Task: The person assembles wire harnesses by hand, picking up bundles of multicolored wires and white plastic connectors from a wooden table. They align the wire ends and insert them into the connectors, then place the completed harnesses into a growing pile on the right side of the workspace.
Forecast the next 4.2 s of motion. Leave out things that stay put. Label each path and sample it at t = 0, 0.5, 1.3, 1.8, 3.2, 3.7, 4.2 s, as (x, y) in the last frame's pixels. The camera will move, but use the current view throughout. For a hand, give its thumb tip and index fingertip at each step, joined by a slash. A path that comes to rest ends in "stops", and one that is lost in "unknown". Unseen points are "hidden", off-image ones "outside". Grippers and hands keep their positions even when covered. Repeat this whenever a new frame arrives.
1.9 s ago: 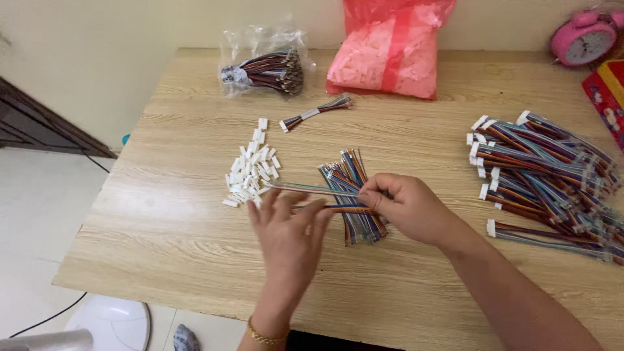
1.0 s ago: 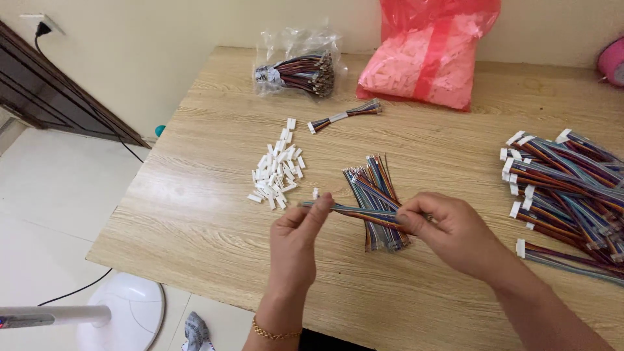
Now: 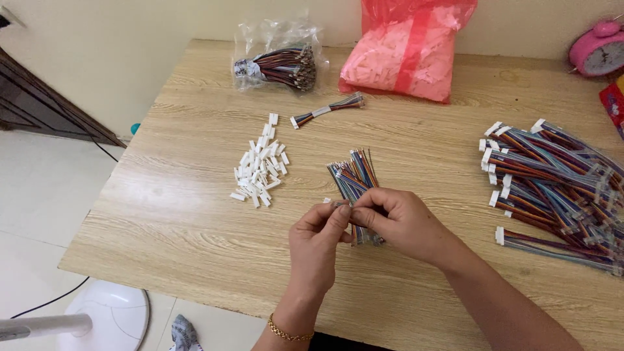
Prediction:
multicolored wire harness with white connector: (372, 212) (372, 213) (394, 219) (396, 220) (406, 221) stops
left hand: (343, 209)/(347, 207) (344, 210)/(349, 211) (321, 207)/(318, 195) (328, 213)/(338, 220) (332, 218)/(341, 221) (338, 219)/(346, 217) (340, 220)/(351, 220)
right hand: (357, 213)/(357, 220) (357, 214)/(353, 213) (361, 213)/(362, 217) (360, 218)/(364, 218) (363, 222)/(369, 220) stops

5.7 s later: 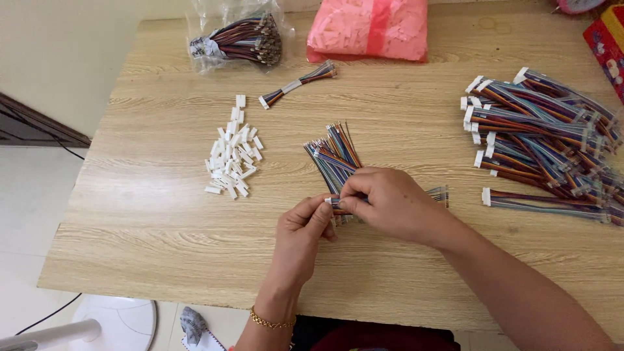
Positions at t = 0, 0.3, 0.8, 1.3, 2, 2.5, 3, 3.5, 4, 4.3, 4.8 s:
multicolored wire harness with white connector: (386, 201) (438, 162) (517, 139) stops
multicolored wire bundle: (346, 166) (346, 166) (363, 169) (360, 137) (299, 181) (299, 180) (328, 186) (328, 205) (346, 213) (355, 214) (359, 212)
left hand: (328, 205)/(338, 198) (314, 203)/(312, 180) (320, 209)/(318, 191) (315, 214)/(319, 197) (337, 180)/(347, 180) (329, 181)/(341, 187) (284, 175)/(293, 176) (314, 180)/(321, 192) (326, 188)/(333, 189) (332, 189)/(338, 188) (332, 190)/(338, 183)
right hand: (342, 206)/(348, 202) (397, 159)/(406, 160) (385, 211)/(384, 174) (408, 140)/(399, 135) (355, 188)/(346, 168) (360, 187)/(351, 167) (389, 188)/(381, 172) (361, 212)/(355, 194) (342, 191)/(332, 186) (345, 195)/(339, 195) (346, 199)/(339, 199)

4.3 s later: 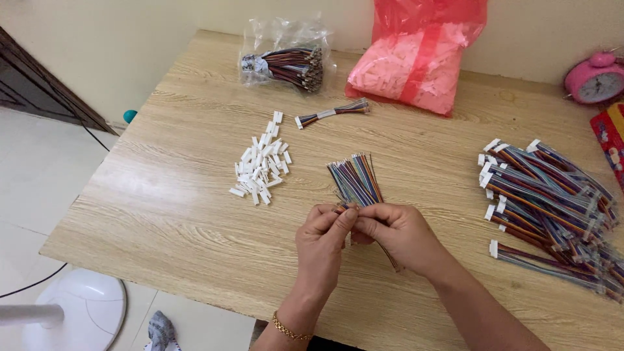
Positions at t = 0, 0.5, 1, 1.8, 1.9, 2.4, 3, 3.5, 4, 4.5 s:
multicolored wire bundle: (375, 239) (379, 238) (383, 235) (386, 231) (386, 231) (386, 231) (385, 228) (387, 230) (386, 230) (369, 227)
left hand: (351, 213)/(356, 213) (350, 214)/(356, 208) (353, 215)/(359, 212) (355, 220)/(360, 210) (355, 220)/(358, 211) (351, 218)/(356, 213) (347, 215)/(350, 220) (351, 217)/(356, 215) (348, 216)/(353, 225) (331, 214)/(337, 217)
right hand: (359, 221)/(351, 220) (360, 225)/(351, 225) (358, 224)/(354, 229) (360, 222)/(353, 227) (360, 222)/(352, 225) (359, 224)/(353, 225) (359, 223)/(354, 214) (360, 222)/(354, 227) (363, 227)/(355, 229) (347, 223)/(338, 221)

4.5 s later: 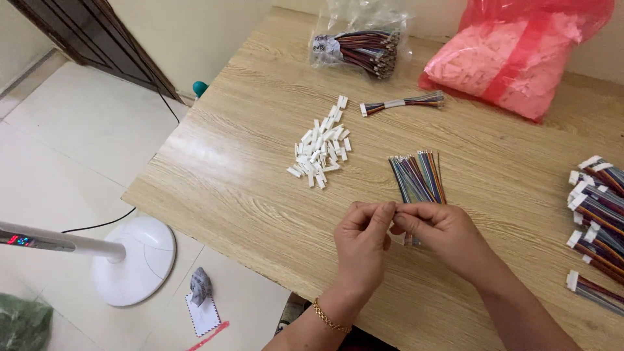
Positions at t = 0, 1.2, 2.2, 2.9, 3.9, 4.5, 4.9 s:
multicolored wire bundle: (429, 227) (457, 214) (461, 218) (465, 222) (461, 220) (461, 223) (464, 226)
small white plastic connector: hidden (311, 181) (384, 196) (386, 201) (398, 208) (382, 200) (384, 204)
left hand: (388, 207)/(394, 211) (310, 184)/(313, 176) (377, 197)/(386, 181) (381, 203)/(388, 187) (398, 217)/(405, 189) (378, 205)/(383, 185) (379, 205)/(388, 188)
right hand: (402, 219)/(392, 215) (418, 198)/(411, 202) (411, 215)/(418, 224) (412, 217)/(419, 223) (415, 208)/(408, 216) (414, 212)/(409, 219) (413, 222)/(409, 227)

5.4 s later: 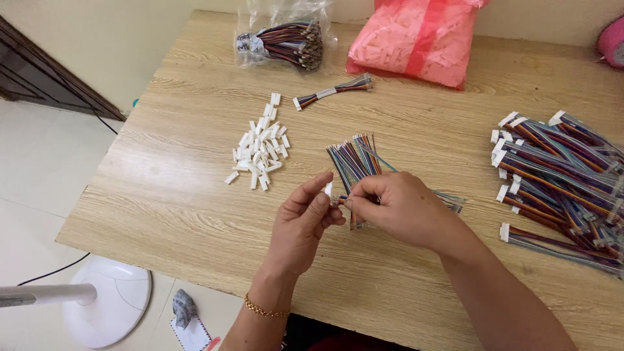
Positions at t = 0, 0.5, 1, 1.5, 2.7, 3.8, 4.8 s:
left hand: (323, 196)/(329, 178) (322, 195)/(331, 178) (322, 197)/(330, 179) (326, 201)/(330, 182) (327, 202)/(330, 182) (324, 201)/(326, 183) (328, 200)/(340, 195)

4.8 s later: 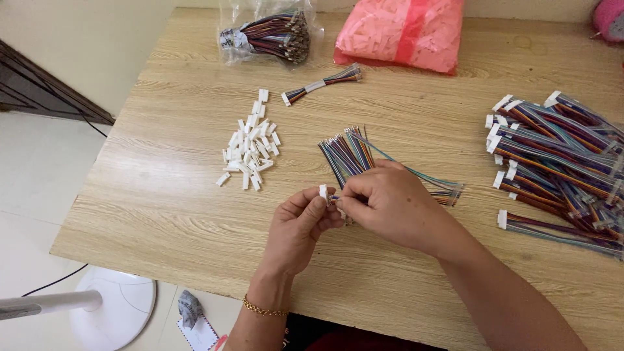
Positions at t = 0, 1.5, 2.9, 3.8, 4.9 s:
multicolored wire bundle: (395, 194) (401, 189) (397, 193) (351, 169) (335, 174)
small white plastic connector: (324, 194) (337, 192) (329, 190) (294, 183) hidden
left hand: (321, 197)/(332, 192) (335, 200)/(341, 193) (326, 196)/(335, 190) (292, 189)/(292, 174) (348, 177)/(353, 171)
right hand: (341, 206)/(355, 208) (350, 201)/(352, 199) (347, 202)/(351, 194) (394, 151)/(389, 157) (364, 178)/(363, 180)

